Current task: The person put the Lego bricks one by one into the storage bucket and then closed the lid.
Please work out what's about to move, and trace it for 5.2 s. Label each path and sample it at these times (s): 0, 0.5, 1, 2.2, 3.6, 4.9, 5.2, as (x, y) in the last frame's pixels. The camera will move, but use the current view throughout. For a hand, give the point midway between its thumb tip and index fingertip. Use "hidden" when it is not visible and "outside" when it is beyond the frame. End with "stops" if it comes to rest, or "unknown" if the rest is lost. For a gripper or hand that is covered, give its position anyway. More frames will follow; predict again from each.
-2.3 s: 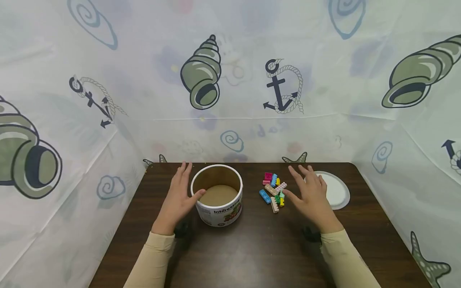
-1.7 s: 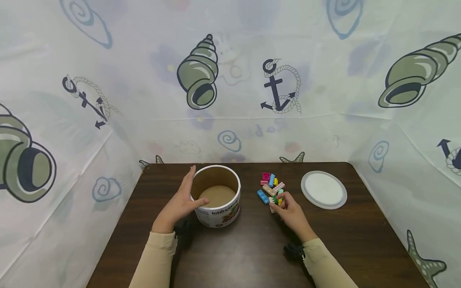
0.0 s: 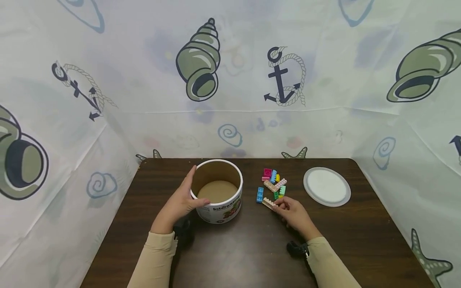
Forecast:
long beige Lego brick: (269, 204) (277, 199) (265, 172) (219, 177) hidden hidden hidden
right hand: (267, 206) (273, 200) (264, 175) (218, 165) (272, 177) (276, 188) (276, 189)

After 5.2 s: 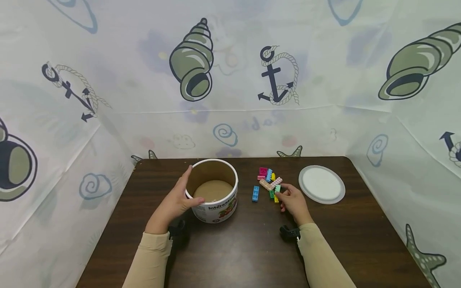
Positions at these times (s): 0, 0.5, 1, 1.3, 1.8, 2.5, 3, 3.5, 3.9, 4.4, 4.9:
mint green Lego brick: (277, 189) (277, 188) (282, 185) (281, 187) (280, 186) (275, 165) (245, 152) (217, 154) (208, 162) hidden hidden
right hand: (271, 188) (271, 188) (276, 185) (277, 184) (275, 186) (271, 166) (241, 153) (215, 157) (204, 162) (205, 162) (206, 170)

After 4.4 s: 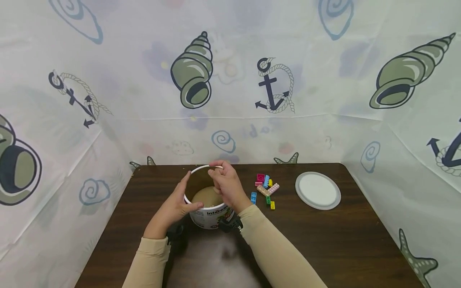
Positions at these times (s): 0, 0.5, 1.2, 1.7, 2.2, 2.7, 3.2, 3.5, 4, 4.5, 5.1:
small dark green Lego brick: (268, 200) (268, 200) (268, 200) (268, 200) (268, 200) (268, 200) (268, 198) (267, 198) (271, 192) (280, 190) (268, 179)
right hand: (203, 168) (204, 175) (250, 174) (274, 188) (273, 193) (264, 196) (262, 199) (264, 199) (268, 192) (277, 190) (265, 177)

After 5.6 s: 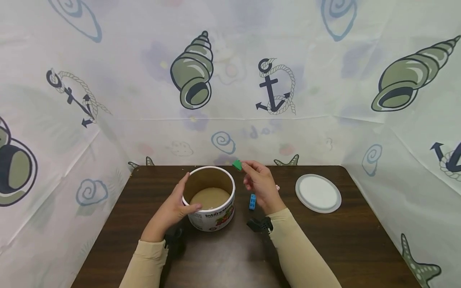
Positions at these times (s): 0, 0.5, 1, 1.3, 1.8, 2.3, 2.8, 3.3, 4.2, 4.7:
small dark green Lego brick: (238, 165) (222, 170) (212, 200) hidden hidden hidden hidden hidden hidden hidden
right hand: (235, 164) (218, 168) (213, 176) (220, 176) (238, 181) (261, 191) (268, 200) (266, 204) stops

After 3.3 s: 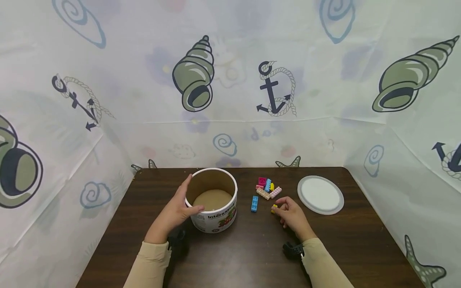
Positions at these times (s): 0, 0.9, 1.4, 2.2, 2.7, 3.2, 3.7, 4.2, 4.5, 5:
small yellow Lego brick: (274, 207) (275, 207) (277, 205) (277, 204) (275, 205) (271, 194) (247, 171) (212, 168) (210, 182) hidden
right hand: (268, 205) (267, 208) (269, 205) (272, 202) (271, 202) (267, 193) (243, 171) (209, 166) (205, 169) (214, 171)

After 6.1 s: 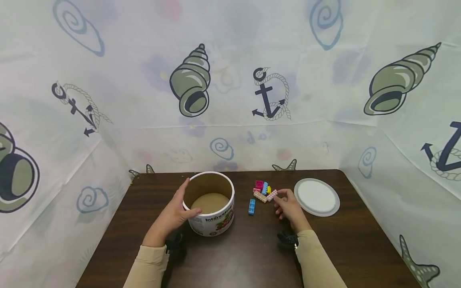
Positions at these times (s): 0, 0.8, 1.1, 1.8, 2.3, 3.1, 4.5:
long light pink Lego brick: (272, 195) (272, 195) (273, 194) (274, 196) (275, 198) (275, 195) (259, 177)
right hand: (269, 193) (265, 196) (264, 198) (266, 201) (271, 200) (270, 196) (260, 177)

